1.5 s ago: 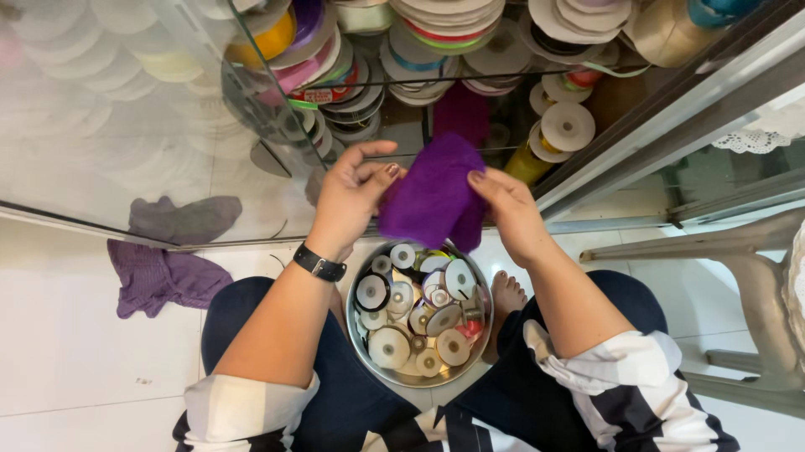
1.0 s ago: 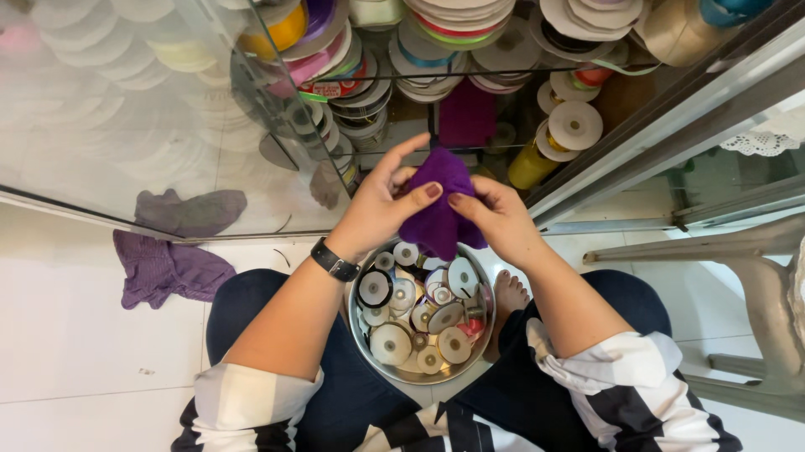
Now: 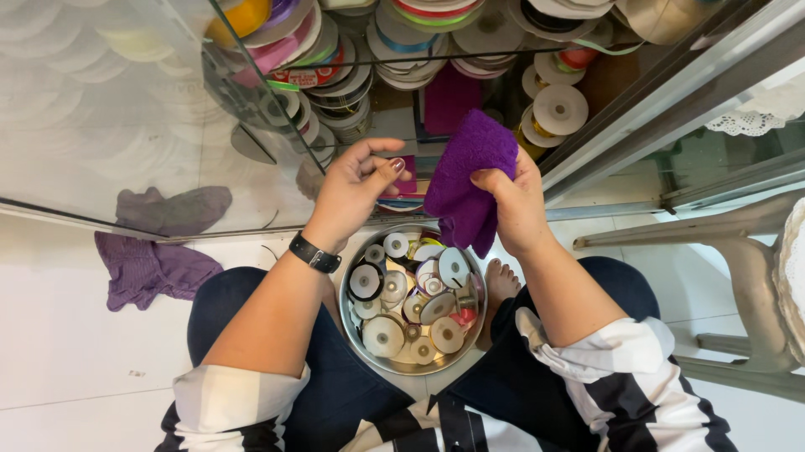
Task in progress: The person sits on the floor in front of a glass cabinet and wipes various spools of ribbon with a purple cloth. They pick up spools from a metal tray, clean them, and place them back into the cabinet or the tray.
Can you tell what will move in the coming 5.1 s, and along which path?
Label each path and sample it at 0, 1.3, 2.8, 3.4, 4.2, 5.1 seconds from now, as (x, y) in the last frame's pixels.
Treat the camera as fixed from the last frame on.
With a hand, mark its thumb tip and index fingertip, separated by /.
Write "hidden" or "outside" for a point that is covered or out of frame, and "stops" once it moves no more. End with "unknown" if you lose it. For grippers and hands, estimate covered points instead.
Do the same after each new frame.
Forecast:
purple cloth: (468, 180) (412, 111) (485, 181) (353, 196) (363, 211) (430, 153)
white spool of black ribbon: (365, 281) (365, 281) (365, 281) (365, 281) (357, 279) (402, 157)
left hand: (404, 169)/(402, 150) (419, 126)/(420, 123) (511, 119)/(522, 119) (355, 170)/(378, 152) (334, 219)/(356, 213) (416, 176)/(431, 162)
right hand: (472, 182)/(481, 169) (419, 290)/(420, 258) (420, 293)/(433, 279) (418, 274)/(419, 244) (357, 285)/(373, 292) (439, 181)/(443, 153)

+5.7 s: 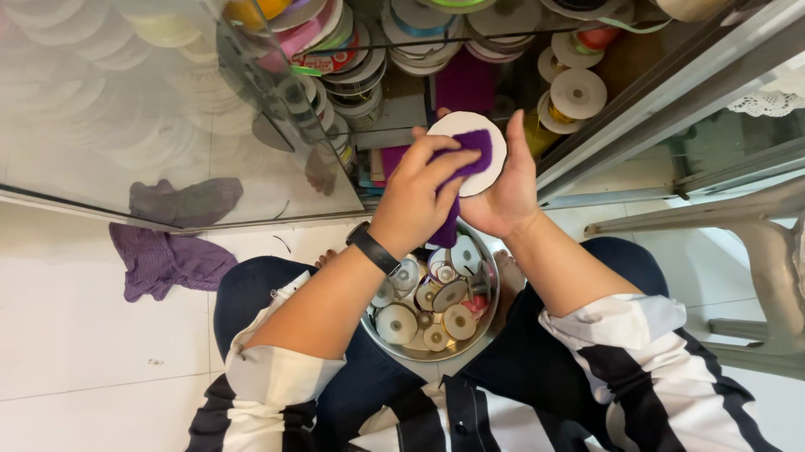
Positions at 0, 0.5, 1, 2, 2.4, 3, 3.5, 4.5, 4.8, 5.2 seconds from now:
purple cloth: (463, 169) (457, 166) (428, 181) (403, 205) (402, 201) (421, 164) (410, 163) (410, 158) (412, 155) (383, 144)
white spool of black ribbon: (467, 153) (457, 175) (452, 138) (497, 25) (503, 5) stops
white spool with dark ribbon end: (464, 255) (464, 255) (464, 255) (464, 255) (464, 255) (464, 255) (464, 255) (457, 248) (455, 246) (418, 221)
left hand: (461, 183)/(478, 161) (459, 187)/(479, 179) (456, 187)/(442, 169) (407, 131)/(401, 131) (409, 132)/(404, 129) (441, 149)/(419, 113) (447, 161)/(432, 160) (409, 158)/(388, 170) (408, 158)/(386, 166) (388, 168)/(382, 120)
right hand: (519, 118)/(445, 110) (486, 143)/(432, 135) (515, 121)/(450, 113) (509, 46)/(515, 40) (498, 60)/(494, 57) (455, 132)/(459, 117) (449, 133)/(457, 114) (444, 258)/(422, 255) (452, 261)/(455, 254) (426, 219)/(426, 214)

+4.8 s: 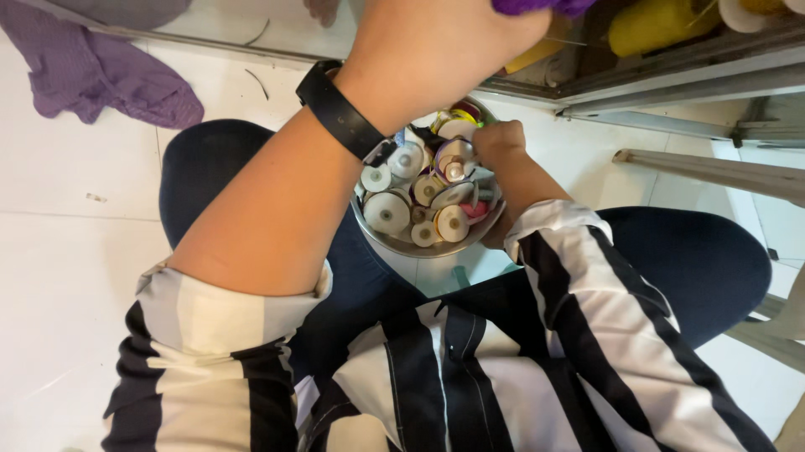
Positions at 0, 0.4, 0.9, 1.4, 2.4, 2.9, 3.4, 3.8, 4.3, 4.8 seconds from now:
purple cloth: (541, 6) outside outside (551, 66) (594, 74) (564, 79) (559, 69) outside (594, 2) (591, 2)
white spool with dark ribbon end: (482, 142) (472, 111) outside outside (582, 36) (564, 36) (577, 32) (584, 40) (561, 47) (561, 48)
left hand: (528, 10)/(488, 16) (499, 22)/outside (583, 29)/outside (620, 56)/outside (584, 123)/(608, 105) (543, 130)/(562, 109) (539, 120)/(557, 99) (558, 31)/outside (589, 64)/(626, 21) (588, 62)/(621, 24)
right hand: (478, 162)/(482, 153) (488, 112)/(488, 103) (581, 32)/outside (608, 8)/outside outside outside outside outside (623, 1)/outside (621, 4)/outside

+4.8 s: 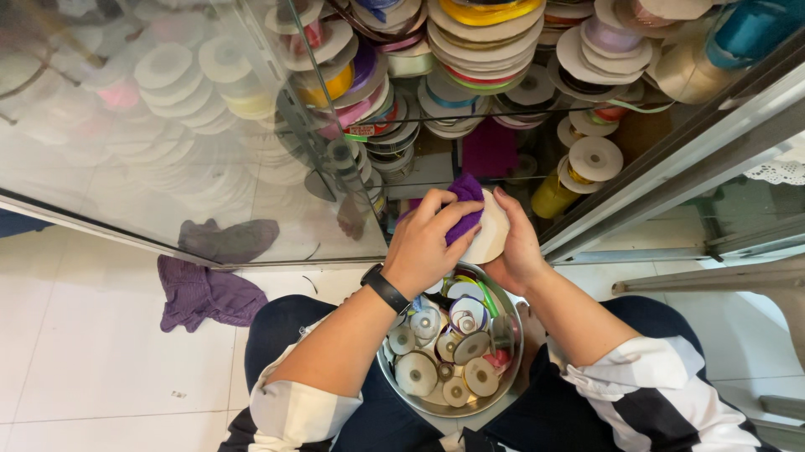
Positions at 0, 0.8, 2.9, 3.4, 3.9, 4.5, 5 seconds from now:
purple cloth: (463, 206) (463, 206) hidden hidden (436, 213) (453, 229) (429, 212)
white spool with dark ribbon end: (475, 226) (475, 228) hidden hidden hidden (528, 86) (528, 86)
large cream-white ribbon spool: (415, 373) (415, 373) (415, 373) (407, 370) (420, 346) (448, 193) (455, 187)
right hand: (499, 200)/(467, 203) (499, 197)/(466, 204) (433, 300)/(422, 291) (411, 378)/(422, 357) (424, 360)/(404, 338) (469, 218)/(480, 184) (475, 211)/(488, 176)

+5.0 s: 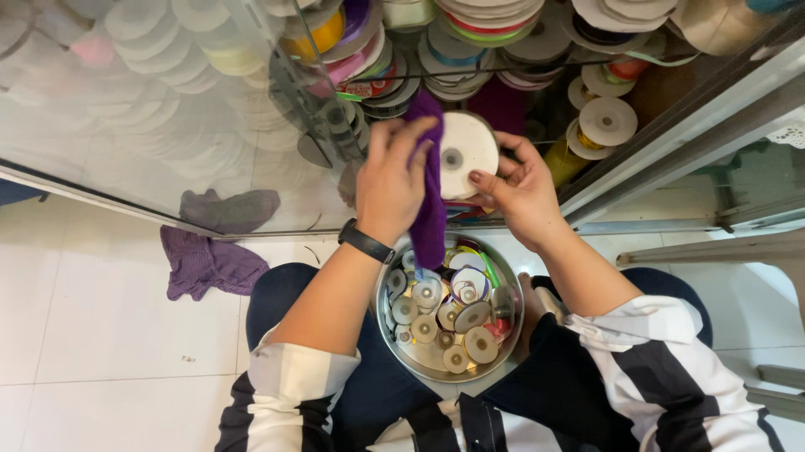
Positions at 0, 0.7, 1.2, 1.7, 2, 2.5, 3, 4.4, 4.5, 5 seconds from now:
purple cloth: (428, 182) (470, 198) (478, 205) (469, 196) (432, 200) (428, 203) (426, 202) (416, 198) (417, 196) (455, 179)
large cream-white ribbon spool: (455, 156) (481, 162) (474, 153) (468, 159) (498, 129) (550, 46) (540, 33) stops
white ribbon spool with grey hub: (472, 316) (472, 316) (472, 316) (472, 316) (472, 316) (472, 316) (472, 316) (442, 306) (440, 305) (435, 179)
left hand: (424, 152)/(432, 127) (468, 206)/(481, 177) (477, 219)/(484, 197) (470, 216)/(476, 190) (462, 195)/(446, 197) (457, 197)/(441, 198) (454, 195)/(439, 199) (429, 213)/(410, 191) (431, 209)/(419, 187) (456, 194)/(453, 179)
right hand: (476, 181)/(490, 144) (525, 145)/(483, 141) (515, 148)/(494, 132) (499, 160)/(487, 140) (518, 147)/(513, 145) (561, 67)/(558, 66) (552, 76)/(545, 70) (456, 315)/(451, 309) (443, 309)/(438, 304) (459, 201)/(466, 175)

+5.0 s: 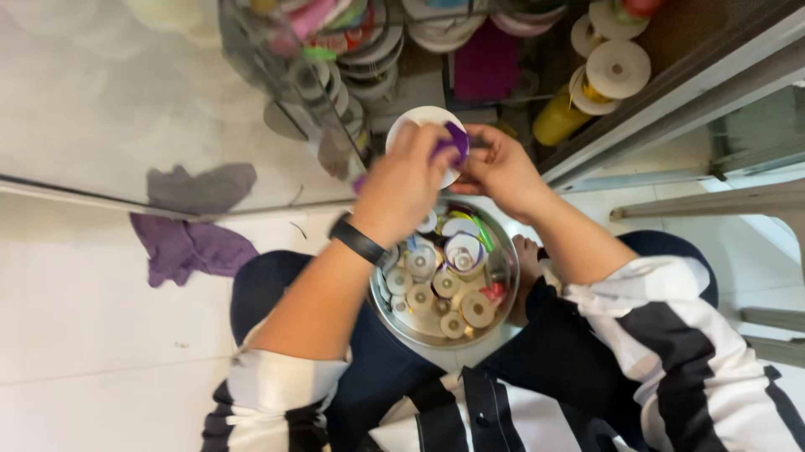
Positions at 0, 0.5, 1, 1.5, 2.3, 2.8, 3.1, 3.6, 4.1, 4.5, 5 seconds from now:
purple cloth: (449, 144) (414, 147) (516, 185) (463, 151) (497, 179) (442, 225) (431, 165) (435, 92) (434, 187) (433, 168) (435, 133)
white ribbon spool with grey hub: (425, 144) (459, 109) (504, 136) (479, 173) (482, 155) (501, 126) (457, 40) outside outside stops
left hand: (451, 162)/(446, 145) (412, 118)/(389, 91) (513, 206)/(520, 172) (468, 151)/(469, 131) (502, 190)/(508, 174) (474, 158)/(471, 176) (440, 72)/(434, 103) outside (469, 174)/(442, 126) (459, 163)/(437, 151) (443, 143)/(424, 132)
right hand: (453, 167)/(458, 137) (483, 129)/(482, 99) (554, 95)/(488, 76) (506, 121)/(453, 125) (511, 115)/(455, 103) (544, 86)/(514, 61) (561, 86)/(536, 72) (557, 92)/(532, 85) (456, 159)/(456, 133) (479, 147)/(484, 125) (488, 130)/(474, 111)

